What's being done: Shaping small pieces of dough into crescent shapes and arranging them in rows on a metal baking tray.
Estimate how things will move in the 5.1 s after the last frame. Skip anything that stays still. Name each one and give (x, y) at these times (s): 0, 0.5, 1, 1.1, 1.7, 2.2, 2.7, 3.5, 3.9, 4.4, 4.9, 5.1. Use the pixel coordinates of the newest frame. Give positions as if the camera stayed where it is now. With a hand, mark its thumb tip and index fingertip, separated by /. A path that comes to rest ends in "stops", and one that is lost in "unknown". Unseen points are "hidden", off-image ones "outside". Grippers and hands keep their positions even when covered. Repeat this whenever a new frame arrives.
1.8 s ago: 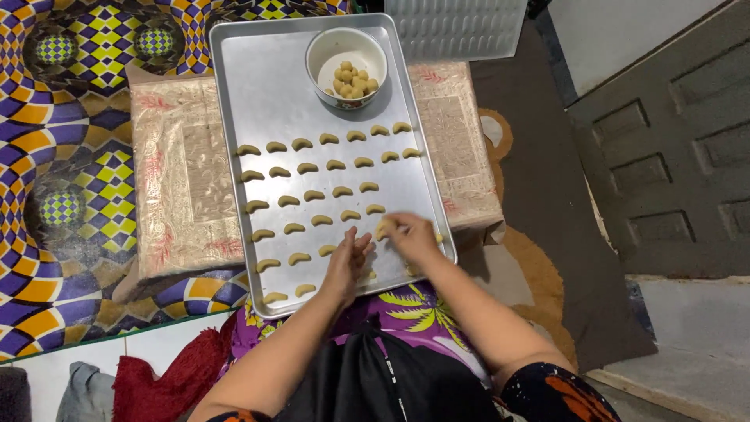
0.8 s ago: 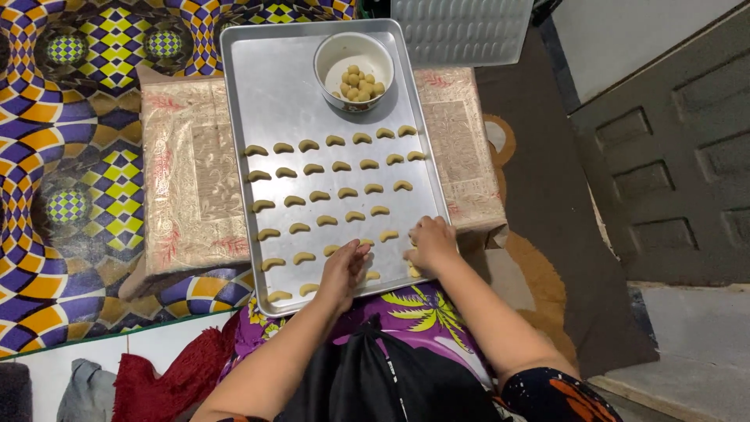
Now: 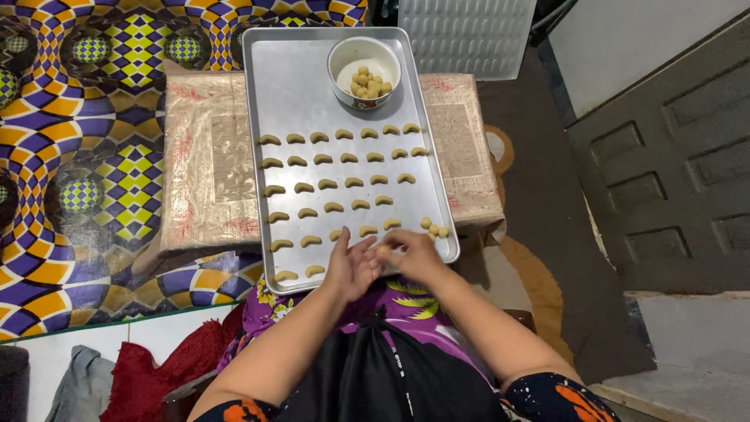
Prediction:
left hand: (343, 228)/(375, 236) (326, 227)/(379, 228) (323, 232)/(385, 242) (322, 229)/(385, 238) (328, 233)/(391, 238) (335, 247)/(384, 240) (321, 228)/(374, 231) (319, 233)/(372, 227) (327, 236)/(377, 227) (326, 232)/(375, 224) (332, 224)/(377, 222) (343, 222)/(371, 225)
right hand: (380, 258)/(386, 241) (339, 304)/(329, 244) (345, 263)/(365, 209) (333, 288)/(351, 223) (359, 263)/(370, 211) (353, 265)/(370, 208) (343, 303)/(349, 238) (344, 280)/(367, 221) (348, 259)/(383, 207) (341, 273)/(371, 213) (365, 267)/(373, 249) (374, 265)/(372, 253)

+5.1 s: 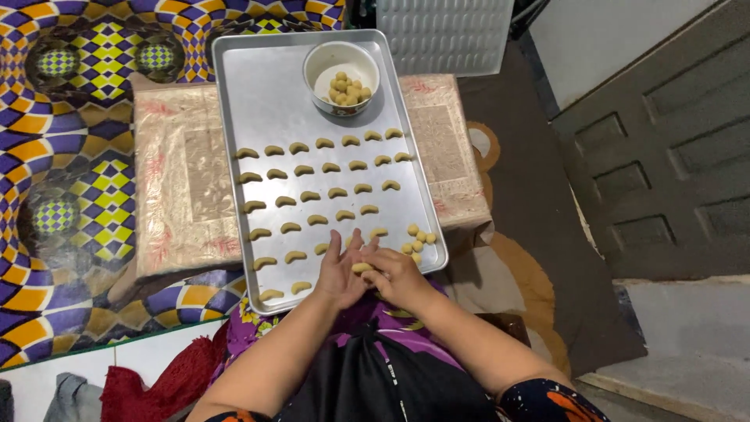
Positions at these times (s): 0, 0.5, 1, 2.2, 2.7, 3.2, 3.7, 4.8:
small dough piece: (362, 267) (394, 216) (417, 181) (413, 181) (410, 177) (412, 180) stops
left hand: (326, 230)/(357, 229) (356, 226)/(363, 229) (343, 261)/(338, 242) (347, 263)/(341, 246) (346, 262)/(341, 245) (345, 261)/(340, 245) (344, 260)/(338, 245) (305, 238)/(365, 243)
right hand: (360, 274)/(358, 261) (366, 263)/(364, 257) (417, 188)/(416, 182) (409, 193)/(408, 174) (411, 187)/(408, 176) (397, 192)/(396, 180) (406, 237)/(408, 226) (328, 320)/(335, 244)

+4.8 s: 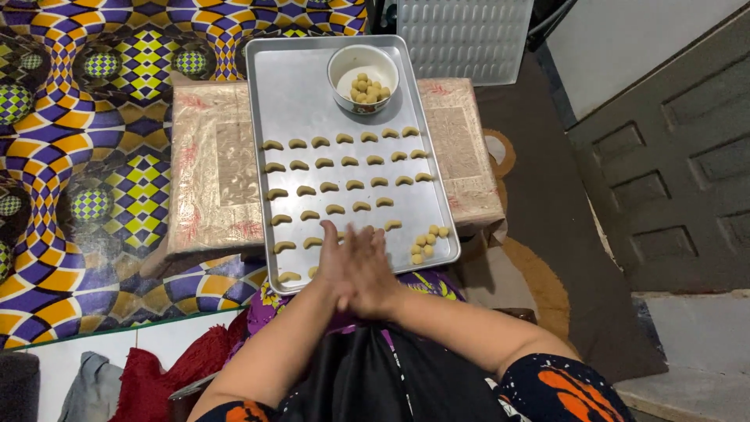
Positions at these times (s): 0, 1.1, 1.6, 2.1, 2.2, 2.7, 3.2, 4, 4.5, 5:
left hand: (321, 223)/(376, 232) (314, 227)/(367, 233) (339, 235)/(377, 238) (325, 228)/(363, 237) (328, 229)/(390, 242) (358, 257)/(378, 239) (322, 231)/(367, 236) (323, 231)/(388, 240) (332, 233)/(392, 243) (320, 232)/(372, 229)
right hand: (339, 300)/(349, 229) (340, 293)/(355, 227) (341, 260)/(367, 206) (339, 306)/(350, 236) (351, 267)/(369, 210) (342, 282)/(350, 225) (341, 306)/(347, 237) (354, 271)/(364, 215) (343, 275)/(356, 214) (351, 258)/(360, 214)

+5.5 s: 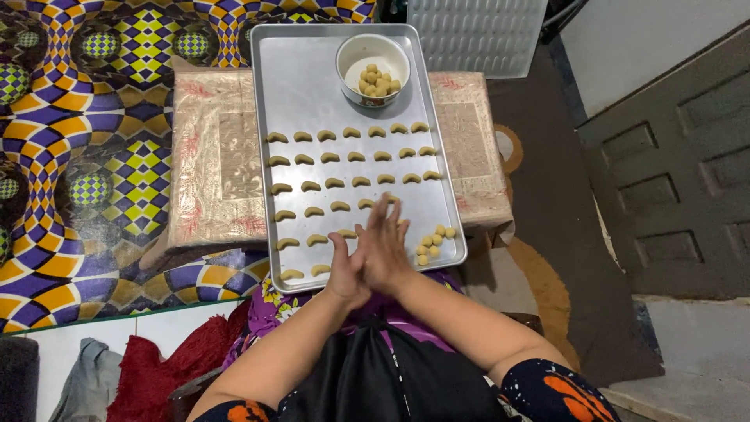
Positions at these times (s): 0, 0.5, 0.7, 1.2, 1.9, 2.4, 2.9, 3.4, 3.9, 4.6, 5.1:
small dough piece: hidden hidden hidden (361, 250) (386, 232) (402, 221) (416, 198) (414, 194) (417, 198) stops
left hand: (317, 230)/(367, 238) (323, 236)/(369, 224) (316, 234)/(368, 245) (316, 226)/(369, 219) (369, 224)/(373, 226) (361, 242)/(352, 222) (361, 256)/(349, 233) (360, 255)/(349, 235) (360, 255)/(350, 236) (344, 238)/(334, 225) (336, 220)/(383, 226)
right hand: (348, 265)/(372, 205) (340, 285)/(357, 223) (355, 249)/(376, 201) (363, 262)/(374, 227) (370, 262)/(370, 265) (402, 228)/(401, 219) (414, 205)/(414, 195) (412, 205)/(414, 193) (416, 211)/(421, 200) (418, 245)/(420, 237) (351, 256)/(353, 212)

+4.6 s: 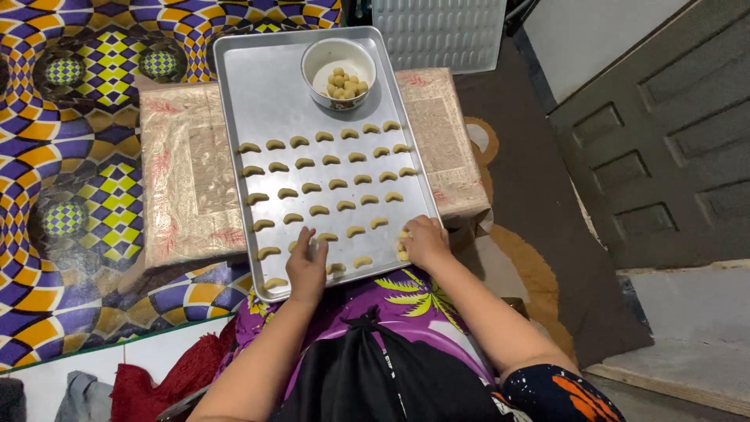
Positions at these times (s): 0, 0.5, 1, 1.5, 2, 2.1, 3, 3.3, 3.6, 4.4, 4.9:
left hand: (327, 242)/(316, 229) (317, 224)/(365, 227) (316, 241)/(353, 234) (310, 229)/(374, 235) (316, 227)/(367, 224) (303, 241)/(358, 225) (311, 227)/(368, 231) (309, 227)/(370, 235) (300, 235)/(350, 228) (302, 242)/(355, 224) (298, 232)/(361, 227)
right hand: (402, 243)/(403, 234) (331, 259)/(331, 215) (317, 315)/(318, 249) (333, 271)/(344, 219) (330, 292)/(335, 224) (328, 312)/(328, 243) (332, 262)/(347, 210) (335, 267)/(352, 213) (326, 305)/(329, 239) (333, 254)/(364, 199) (357, 265)/(356, 234)

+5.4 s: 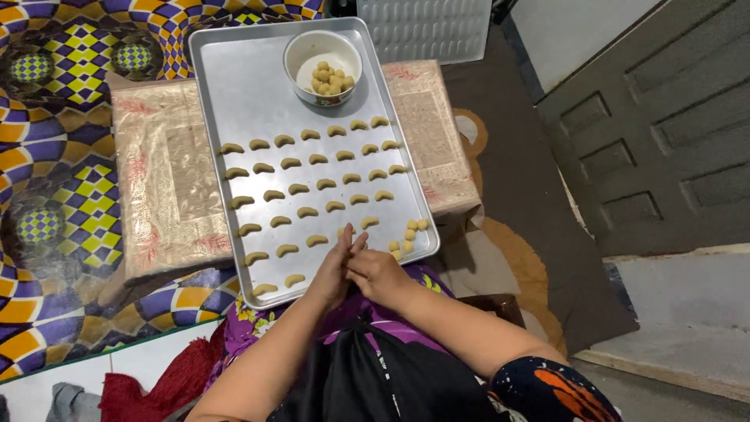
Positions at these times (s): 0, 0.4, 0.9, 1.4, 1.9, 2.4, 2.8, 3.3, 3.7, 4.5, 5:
small dough piece: (367, 244) (383, 225) (405, 191) stops
left hand: (338, 230)/(346, 223) (326, 251)/(308, 226) (322, 265)/(303, 242) (322, 264)/(305, 243) (322, 264)/(306, 243) (322, 264)/(307, 244) (322, 265)/(307, 245) (322, 264)/(307, 244) (321, 256)/(303, 236) (292, 229)/(359, 225) (295, 232)/(347, 231)
right hand: (344, 274)/(341, 269) (384, 231)/(381, 225) (405, 193)/(407, 188) (407, 195)/(407, 188) (402, 200)/(398, 186) (388, 198)/(384, 190) (411, 197)/(409, 183) (408, 209)/(414, 203) (400, 241)/(406, 228) (338, 269)/(342, 204) (322, 297)/(328, 227)

